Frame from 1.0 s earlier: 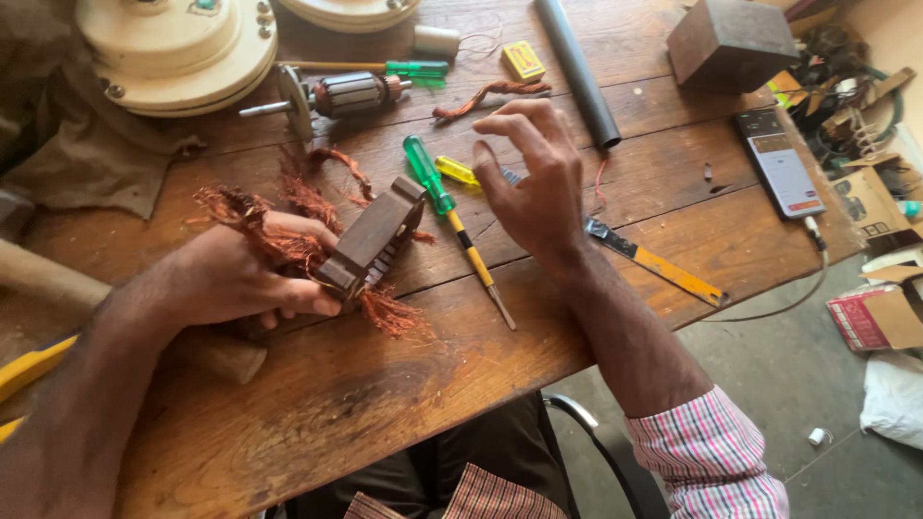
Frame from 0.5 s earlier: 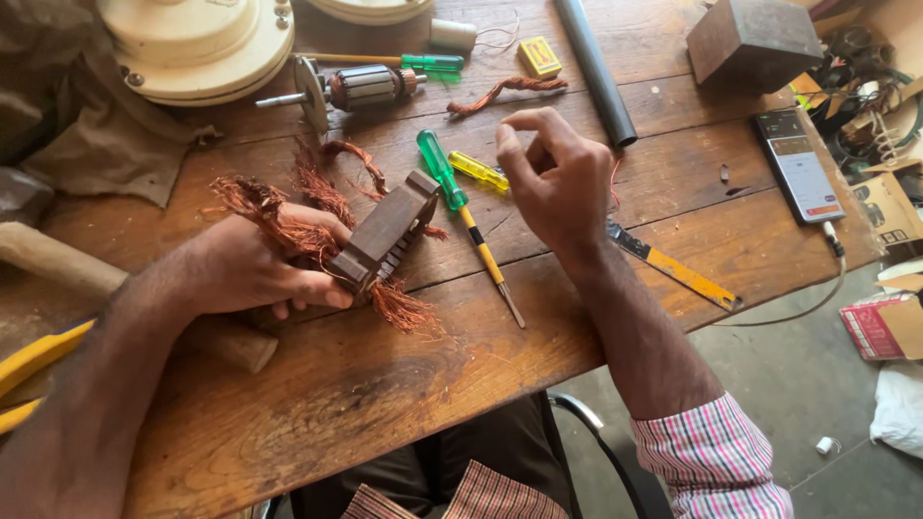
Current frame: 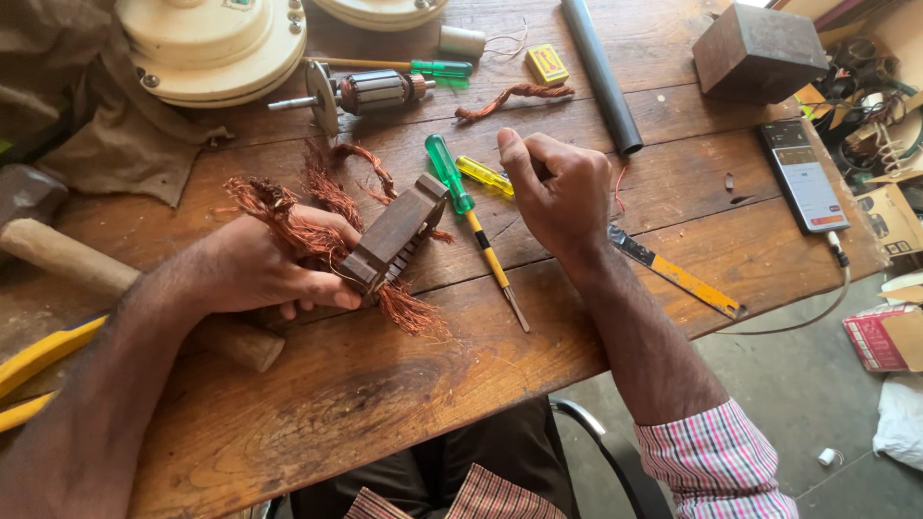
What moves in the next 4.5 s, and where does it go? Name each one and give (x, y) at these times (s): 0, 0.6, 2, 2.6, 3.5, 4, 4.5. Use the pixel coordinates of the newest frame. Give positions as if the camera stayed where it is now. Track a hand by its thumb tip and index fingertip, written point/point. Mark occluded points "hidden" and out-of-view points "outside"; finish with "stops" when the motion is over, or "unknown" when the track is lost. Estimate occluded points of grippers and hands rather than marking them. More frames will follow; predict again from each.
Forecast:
motor stator core with frayed copper windings: (395, 236) (398, 234) (399, 234) (399, 239) (399, 246) (380, 248) (384, 249)
left hand: (360, 299)/(368, 260) (361, 299)/(370, 263) (356, 296)/(365, 262) (355, 304)/(362, 265) (361, 313)/(368, 267) (338, 300)/(354, 267) (338, 302)/(355, 276)
right hand: (505, 133)/(517, 166) (487, 176)/(479, 150) (493, 169)/(485, 143) (406, 397)/(495, 398) (487, 94)/(511, 134) (483, 103)/(490, 94) (734, 218)/(837, 139)

